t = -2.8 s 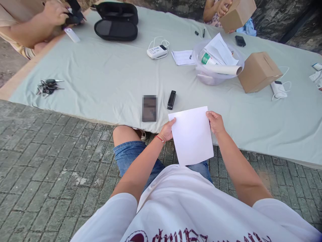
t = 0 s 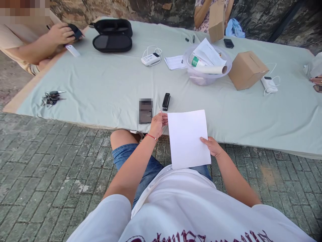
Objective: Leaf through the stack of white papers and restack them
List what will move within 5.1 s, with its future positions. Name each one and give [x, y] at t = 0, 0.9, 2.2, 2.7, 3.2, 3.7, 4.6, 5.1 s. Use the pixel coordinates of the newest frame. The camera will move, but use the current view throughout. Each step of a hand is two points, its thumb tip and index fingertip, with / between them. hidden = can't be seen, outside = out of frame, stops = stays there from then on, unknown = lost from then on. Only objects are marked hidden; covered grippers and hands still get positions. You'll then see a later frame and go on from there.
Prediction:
stack of white papers: [189, 138] [182, 134] [180, 129] [179, 130] [179, 129] [191, 133] [190, 137] [188, 139]
right hand: [201, 138]/[197, 140] [192, 134]/[190, 136] [189, 128]/[188, 130] [189, 128]/[187, 130] [189, 127]/[187, 130] [199, 131]/[197, 134] [198, 135]/[196, 137] [197, 138]/[195, 141]

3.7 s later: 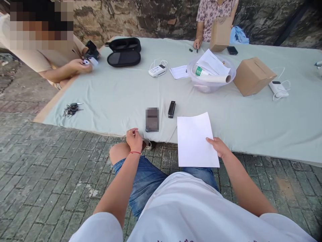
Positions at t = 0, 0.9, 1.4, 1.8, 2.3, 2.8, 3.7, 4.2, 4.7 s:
stack of white papers: [197, 141] [195, 145] [193, 147] [193, 146] [190, 146] [194, 145] [194, 144] [192, 141] [193, 138]
left hand: [136, 132]/[139, 130] [154, 144]/[153, 141] [176, 155]/[182, 156] [182, 158]/[183, 159] [180, 159]/[181, 158] [174, 155]/[176, 156] [179, 156]/[178, 156] [174, 155]/[175, 158] [170, 153]/[170, 154]
right hand: [204, 139]/[203, 141] [204, 143]/[202, 145] [203, 146]/[201, 149] [203, 146]/[200, 147] [201, 157]/[198, 155] [204, 158]/[202, 154] [205, 160]/[205, 156] [202, 159]/[202, 156] [219, 152]/[219, 150]

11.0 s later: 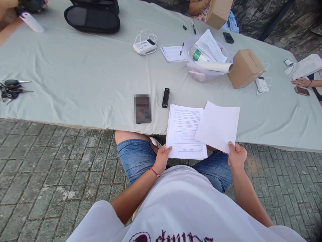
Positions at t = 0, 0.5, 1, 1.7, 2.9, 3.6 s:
stack of white papers: [191, 131] [190, 131] [187, 131] [187, 135] [188, 142] [228, 101]
left hand: [173, 146]/[173, 142] [173, 146]/[173, 143] [170, 145]/[172, 144] [173, 148]/[174, 144] [180, 139]/[180, 138] [200, 115]/[198, 105]

